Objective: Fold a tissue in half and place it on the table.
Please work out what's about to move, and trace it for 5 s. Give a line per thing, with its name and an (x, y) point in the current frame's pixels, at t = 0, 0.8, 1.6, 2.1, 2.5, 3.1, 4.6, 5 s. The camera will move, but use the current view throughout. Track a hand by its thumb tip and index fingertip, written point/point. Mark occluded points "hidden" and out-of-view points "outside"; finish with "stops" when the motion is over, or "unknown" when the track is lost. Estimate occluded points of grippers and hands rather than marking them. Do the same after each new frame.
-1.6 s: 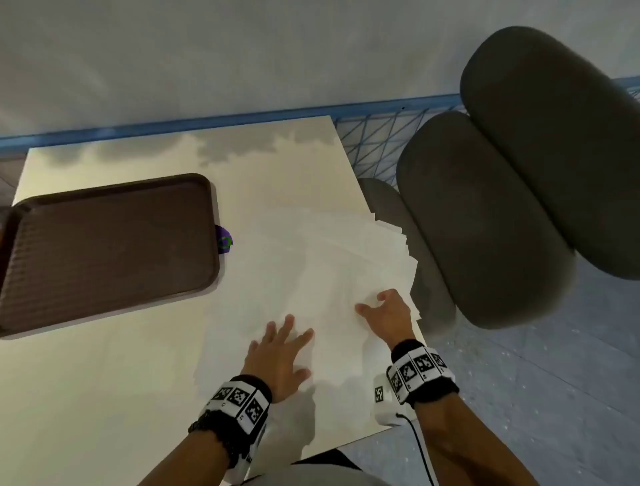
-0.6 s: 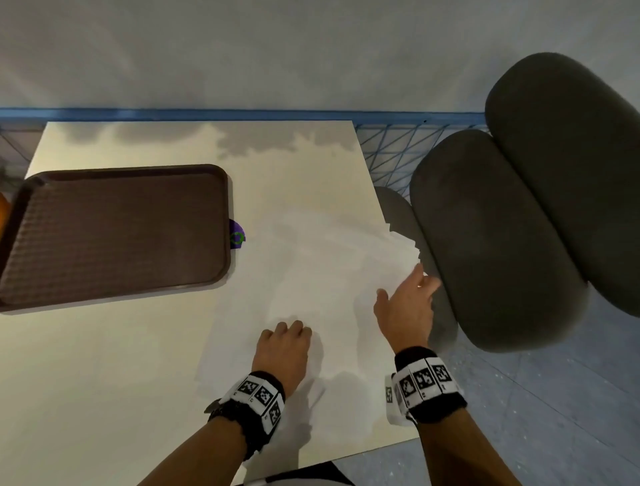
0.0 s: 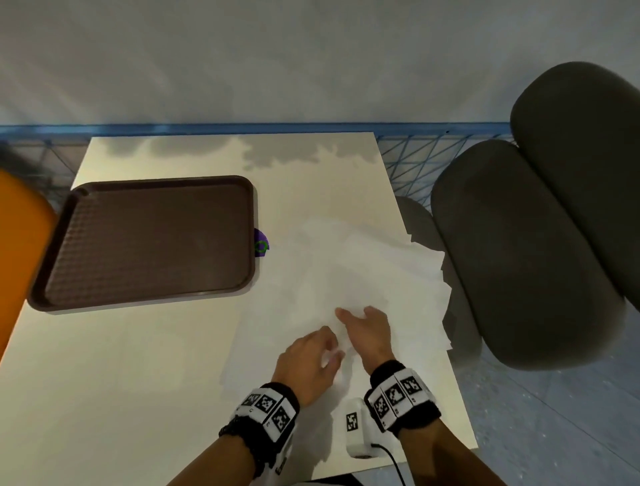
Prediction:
white paper tissue: (335, 326) (365, 342) (330, 390) (285, 409) (272, 415) (153, 369) (94, 341) (94, 341)
left hand: (341, 347)/(334, 346) (324, 315)/(335, 303) (284, 311)/(276, 292) (333, 348)/(328, 342) (294, 365)/(293, 370) (131, 335)/(140, 341) (120, 374)/(122, 335) (151, 363)/(151, 346)
right hand: (334, 308)/(344, 316) (412, 334)/(402, 312) (425, 349)/(404, 353) (308, 352)/(330, 376) (333, 413)/(327, 351) (205, 377)/(241, 378) (126, 369)/(136, 340) (324, 350)/(330, 343)

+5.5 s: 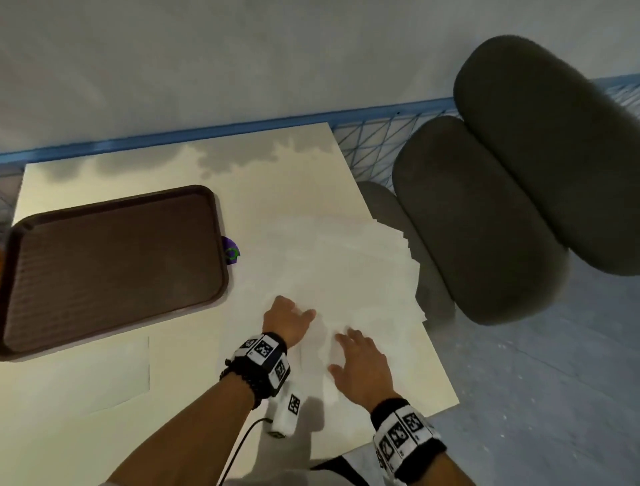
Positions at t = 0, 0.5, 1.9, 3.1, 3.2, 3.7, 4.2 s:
white paper tissue: hidden (323, 334) (162, 402) (149, 400) (139, 412) (142, 396) (84, 385)
left hand: (314, 308)/(294, 306) (299, 314)/(303, 305) (139, 364)/(144, 347) (69, 324)/(85, 327) (100, 360)/(127, 335) (84, 378)/(100, 379) (31, 391)/(3, 417)
right hand: (331, 361)/(337, 329) (364, 320)/(378, 309) (297, 338)/(264, 341) (177, 377)/(227, 395) (175, 374)/(211, 402) (182, 383)/(184, 384) (126, 366)/(135, 374)

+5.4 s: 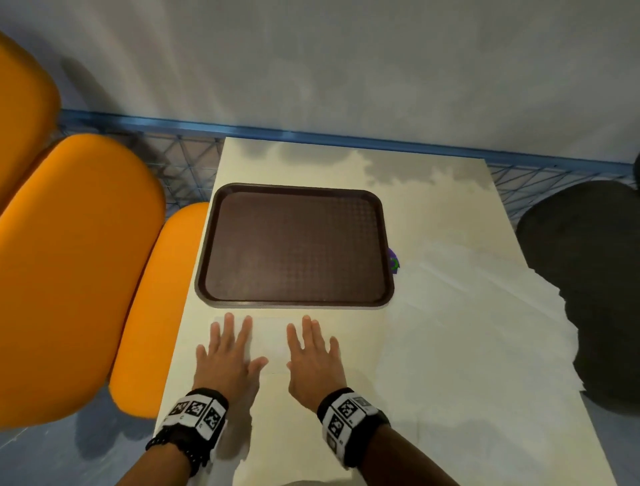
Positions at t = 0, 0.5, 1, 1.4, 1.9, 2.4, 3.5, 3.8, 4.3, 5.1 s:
white paper tissue: hidden hidden hidden hidden (560, 399) (484, 391) (469, 352) (494, 346) (480, 399) (474, 411)
left hand: (263, 355)/(244, 316) (409, 362)/(399, 353) (449, 333)/(429, 305) (456, 388)/(456, 349) (541, 378)/(529, 363) (452, 349)/(432, 345) (439, 325)/(424, 302) (414, 320)/(433, 307) (452, 347)/(468, 341) (472, 374)/(469, 374)
right hand: (294, 365)/(294, 324) (471, 378)/(469, 362) (486, 389)/(478, 368) (509, 371)/(514, 361) (577, 377)/(588, 374) (536, 358)/(561, 369) (530, 352)/(510, 330) (533, 365)/(544, 354) (528, 359)/(521, 337) (479, 415)/(455, 359)

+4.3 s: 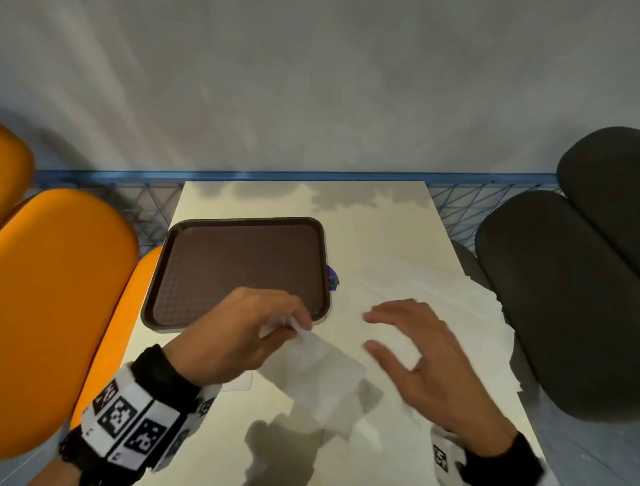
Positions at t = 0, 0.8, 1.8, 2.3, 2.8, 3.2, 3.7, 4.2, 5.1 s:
white paper tissue: (315, 376) (296, 382) (202, 380) (201, 366) (199, 361) stops
left hand: (302, 334)/(311, 327) (301, 352)/(301, 353) (168, 376)/(169, 382) (165, 362)/(153, 376) (180, 361)/(171, 343) (198, 375)/(190, 338) (307, 369)/(303, 368) (396, 372)/(380, 363) (359, 331)/(351, 306)
right hand: (370, 341)/(365, 322) (343, 400)/(336, 354) (240, 375)/(247, 387) (239, 355)/(244, 368) (222, 351)/(224, 344) (214, 378)/(230, 340) (362, 378)/(362, 384) (418, 409)/(420, 392) (433, 329)/(437, 334)

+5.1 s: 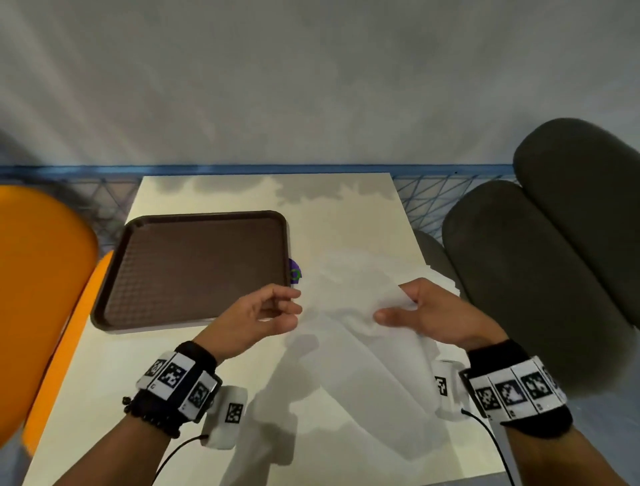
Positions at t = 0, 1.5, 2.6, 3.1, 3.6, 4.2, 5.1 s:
white paper tissue: (370, 366) (189, 356) (158, 382) (111, 395) (121, 358) (123, 356) (152, 360)
left hand: (299, 321)/(299, 297) (182, 291)/(189, 296) (227, 376)/(229, 371) (146, 375)/(155, 372) (112, 362)/(97, 379) (111, 355)/(98, 364) (163, 367)/(157, 337)
right hand: (373, 316)/(376, 321) (339, 334)/(325, 343) (212, 392)/(220, 376) (177, 400)/(210, 392) (177, 360)/(198, 376) (189, 355)/(199, 368) (193, 367)/(209, 353)

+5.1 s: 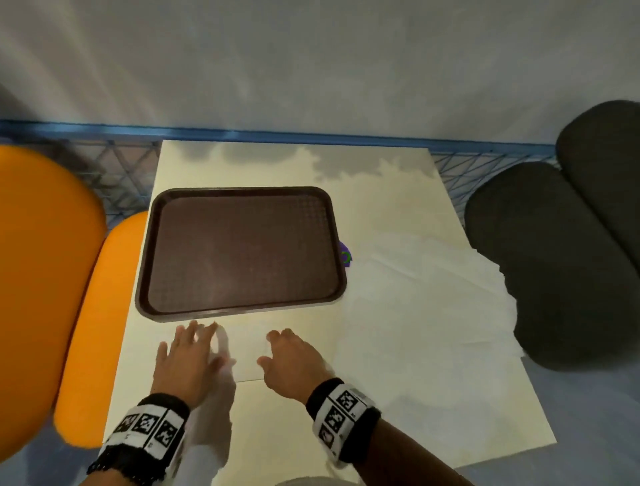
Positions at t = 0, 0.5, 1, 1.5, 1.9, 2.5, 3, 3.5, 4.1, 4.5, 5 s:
white paper tissue: hidden hidden hidden (428, 343) (402, 363) (372, 368) (408, 354) (430, 348) (414, 316) (409, 355) (377, 367)
left hand: (227, 357)/(214, 325) (406, 405)/(396, 366) (417, 410)/(395, 375) (439, 341)/(412, 362) (406, 355)/(385, 333) (367, 401)/(366, 344) (304, 290)/(343, 292) (392, 340)/(394, 319) (323, 303)/(352, 283) (371, 306)/(364, 303) (428, 337)/(411, 323)
right hand: (265, 359)/(275, 342) (433, 364)/(445, 357) (426, 316)/(439, 324) (458, 342)/(454, 340) (443, 378)/(452, 388) (416, 331)/(376, 336) (429, 351)/(420, 342) (511, 324)/(502, 308) (461, 324)/(479, 312) (470, 308)/(476, 311) (384, 333)/(389, 350)

